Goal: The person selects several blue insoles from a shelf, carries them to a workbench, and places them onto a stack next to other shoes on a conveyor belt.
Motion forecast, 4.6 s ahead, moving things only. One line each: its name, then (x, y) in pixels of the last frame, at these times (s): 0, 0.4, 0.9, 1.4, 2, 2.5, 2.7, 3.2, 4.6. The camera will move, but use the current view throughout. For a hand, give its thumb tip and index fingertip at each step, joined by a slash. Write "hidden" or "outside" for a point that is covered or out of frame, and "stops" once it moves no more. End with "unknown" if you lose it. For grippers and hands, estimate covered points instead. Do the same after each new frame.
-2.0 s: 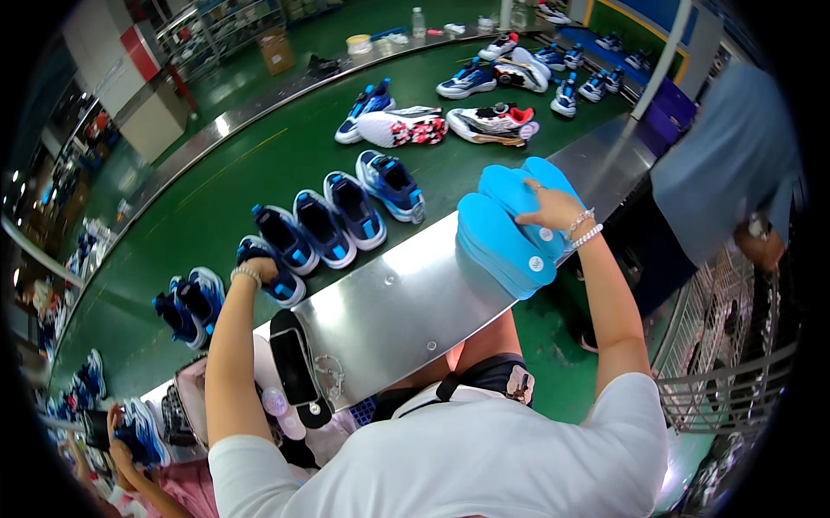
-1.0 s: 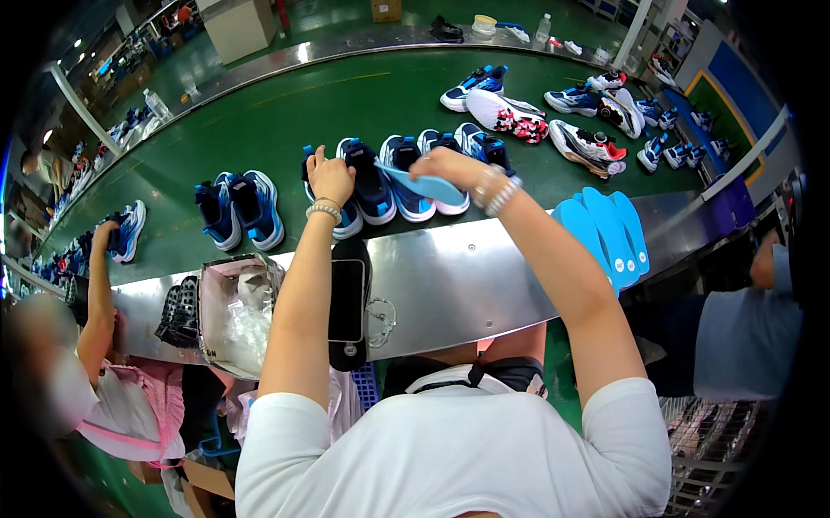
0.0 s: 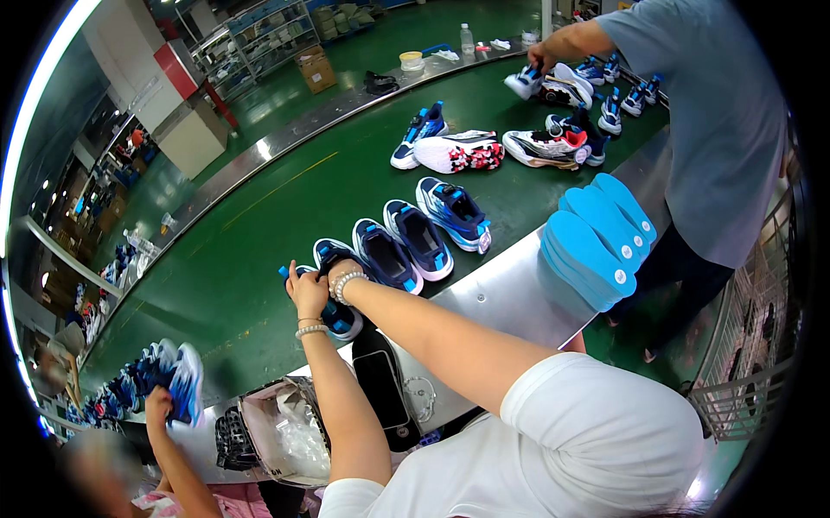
blue insole: (590, 251) (590, 251) (590, 251) (590, 251) (595, 234) (436, 253) (424, 221) hidden hidden
blue insole: (602, 224) (602, 224) (602, 224) (602, 224) (602, 224) (602, 224) (602, 224) (602, 224) (625, 200)
left hand: (324, 277)/(321, 278) (337, 273)/(337, 270) (335, 289)/(334, 292) (333, 282)/(331, 288) (424, 264)/(409, 265) (374, 237)/(368, 247) (373, 240)/(367, 254) (366, 268)/(365, 250) (383, 278)/(373, 276)
right hand: (333, 286)/(337, 279) (361, 307)/(360, 293) (352, 300)/(354, 298) (518, 263)/(510, 228) (604, 260)/(600, 217) (474, 263)/(470, 250) (411, 267)/(411, 263) (368, 276)/(371, 269) (625, 211)/(625, 182)

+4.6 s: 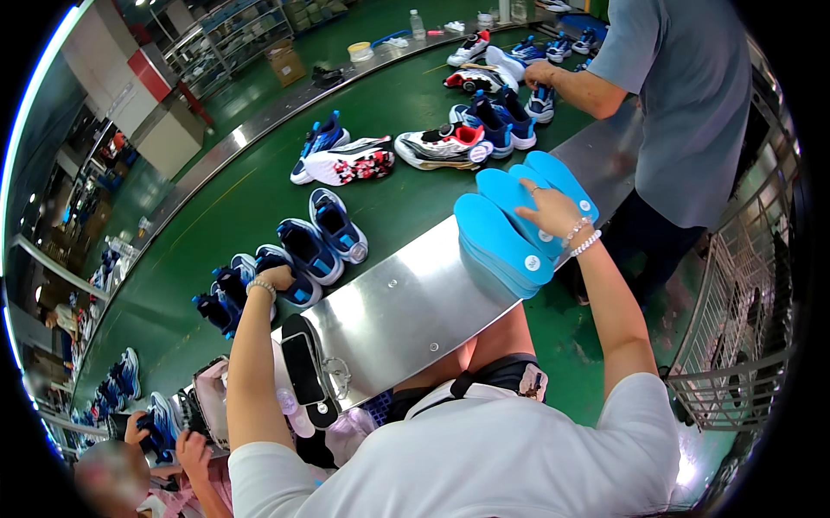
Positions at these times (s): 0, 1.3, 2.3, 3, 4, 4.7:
blue insole: (514, 203) (312, 256) hidden hidden hidden hidden
blue insole: (503, 238) (503, 238) (503, 238) (503, 238) (527, 207) hidden
left hand: (294, 279)/(289, 276) (286, 235)/(287, 242) (304, 244)/(303, 242) (303, 271)/(300, 270) (475, 118)/(451, 98) (468, 127)/(462, 120)
right hand: (521, 214)/(528, 179) (308, 253)/(312, 251) (369, 283)/(359, 281) (453, 298)/(441, 297) (549, 233)/(545, 193) (489, 127)/(490, 128)

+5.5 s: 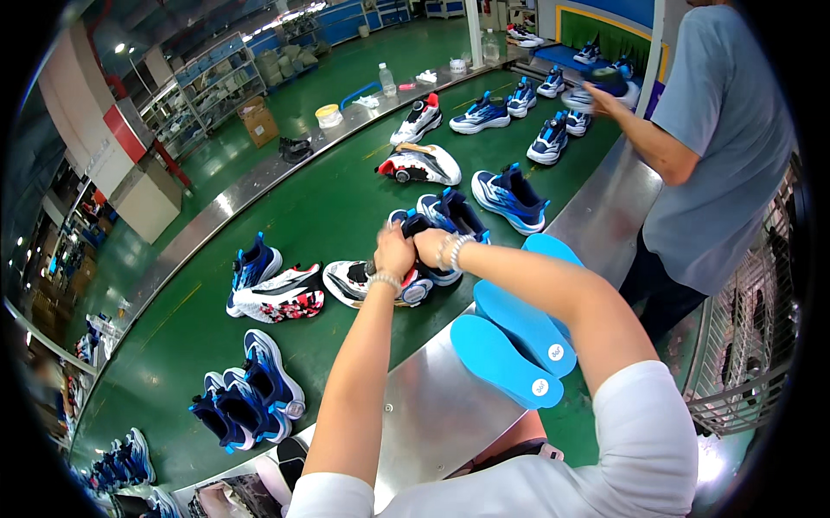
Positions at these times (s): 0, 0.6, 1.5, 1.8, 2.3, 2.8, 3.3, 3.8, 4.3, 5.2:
blue insole: (523, 326) (523, 326) (534, 300) (531, 293) (516, 227) hidden hidden hidden hidden hidden
left hand: (408, 237)/(397, 221) (404, 260)/(403, 263) (469, 238)/(462, 233) (474, 244)/(462, 242) (458, 228)/(444, 222) (449, 232)/(440, 228) (450, 235)/(446, 228) (476, 232)/(473, 231) (452, 260)/(447, 257) (463, 295)/(456, 282)
right hand: (420, 256)/(422, 254) (433, 273)/(424, 262) (545, 327)/(548, 285) (538, 329)/(541, 282) (505, 223)/(507, 225) (473, 239)/(472, 239) (455, 241)/(458, 240) (500, 248)/(493, 250) (487, 264)/(488, 259) (580, 377)/(572, 380)

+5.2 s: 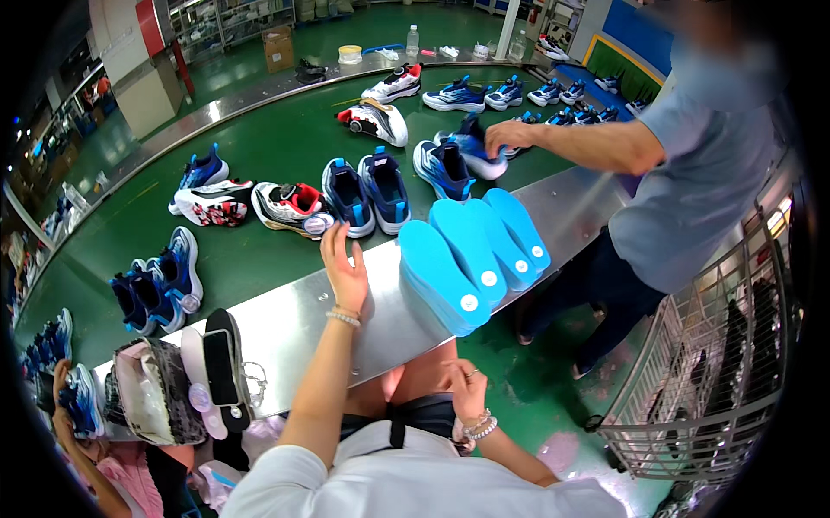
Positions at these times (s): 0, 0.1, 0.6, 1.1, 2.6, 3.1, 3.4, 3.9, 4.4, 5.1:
blue insole: (444, 272) (444, 272) (444, 272) (444, 272) (444, 272) (444, 272) (444, 272) (444, 272) (506, 236) hidden
left hand: (356, 241)/(353, 226) (353, 251)/(353, 242) (379, 256)/(377, 245) (389, 258)/(385, 243) outside (450, 266)/(490, 267) (431, 243)/(469, 243) (523, 444)/(629, 451) (512, 197)/(513, 230) (434, 152)/(425, 163)
right hand: (456, 364)/(446, 364) (420, 360)/(411, 360) (385, 304)/(377, 306) unknown

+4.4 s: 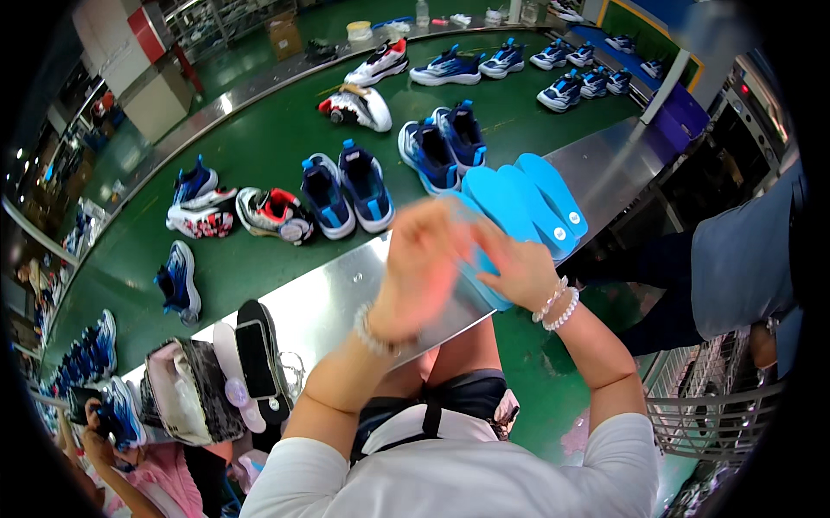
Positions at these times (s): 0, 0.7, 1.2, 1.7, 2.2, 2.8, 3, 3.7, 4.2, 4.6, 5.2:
blue insole: (501, 205) (501, 205) (501, 205) (501, 205) (501, 205) (544, 175) (539, 177) (486, 124) hidden hidden hidden
left hand: (458, 210)/(466, 249) (419, 134)/(412, 146) (411, 154)/(413, 139) (400, 149)/(395, 138) (423, 175)/(415, 173) (446, 180)/(438, 164) (428, 173)/(424, 157) (453, 126)/(438, 128) (443, 126)/(429, 142) (453, 127)/(437, 139) (443, 164)/(438, 163)
right hand: (486, 275)/(488, 233) (445, 163)/(446, 162) (413, 158)/(415, 155) (408, 159)/(409, 158) (499, 215)/(504, 188) (515, 219)/(529, 190) (519, 226)/(531, 190) (467, 138)/(466, 142) (441, 148)/(444, 150) (444, 151)/(446, 150) (519, 222)/(523, 197)

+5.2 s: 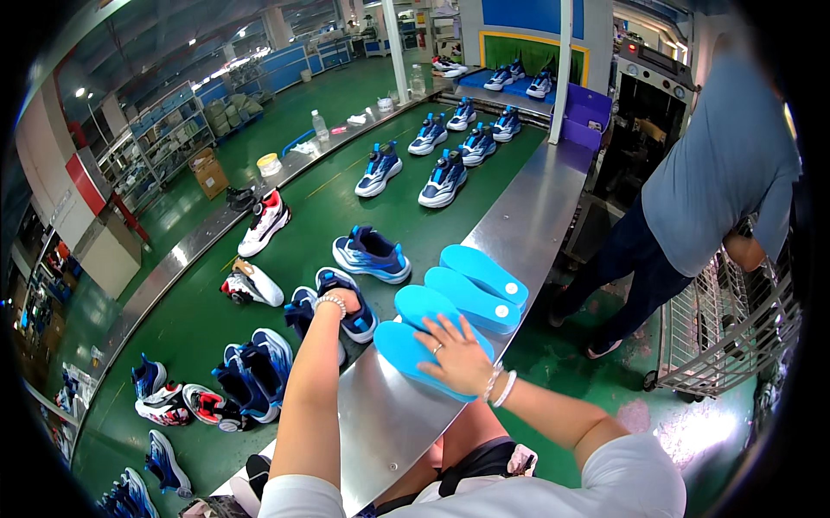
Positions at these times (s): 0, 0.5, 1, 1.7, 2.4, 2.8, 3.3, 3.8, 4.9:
blue insole: (412, 354) (412, 354) (412, 354) (412, 354) (408, 270) (387, 266) (386, 267) hidden hidden
left hand: (355, 306)/(353, 304) (321, 340)/(316, 339) (367, 318)/(355, 310) (398, 267)/(385, 271) (371, 262)/(361, 260) (368, 262)/(363, 255) (367, 263)/(363, 255) (362, 265)/(358, 257) (373, 278)/(370, 274)
right hand: (426, 361)/(424, 332) (408, 368)/(403, 339) (431, 364)/(428, 328) (441, 357)/(437, 324) (430, 297)/(432, 279) (393, 265)/(394, 260) (390, 259)/(390, 254) (363, 270)/(370, 269) (478, 297)/(481, 269)

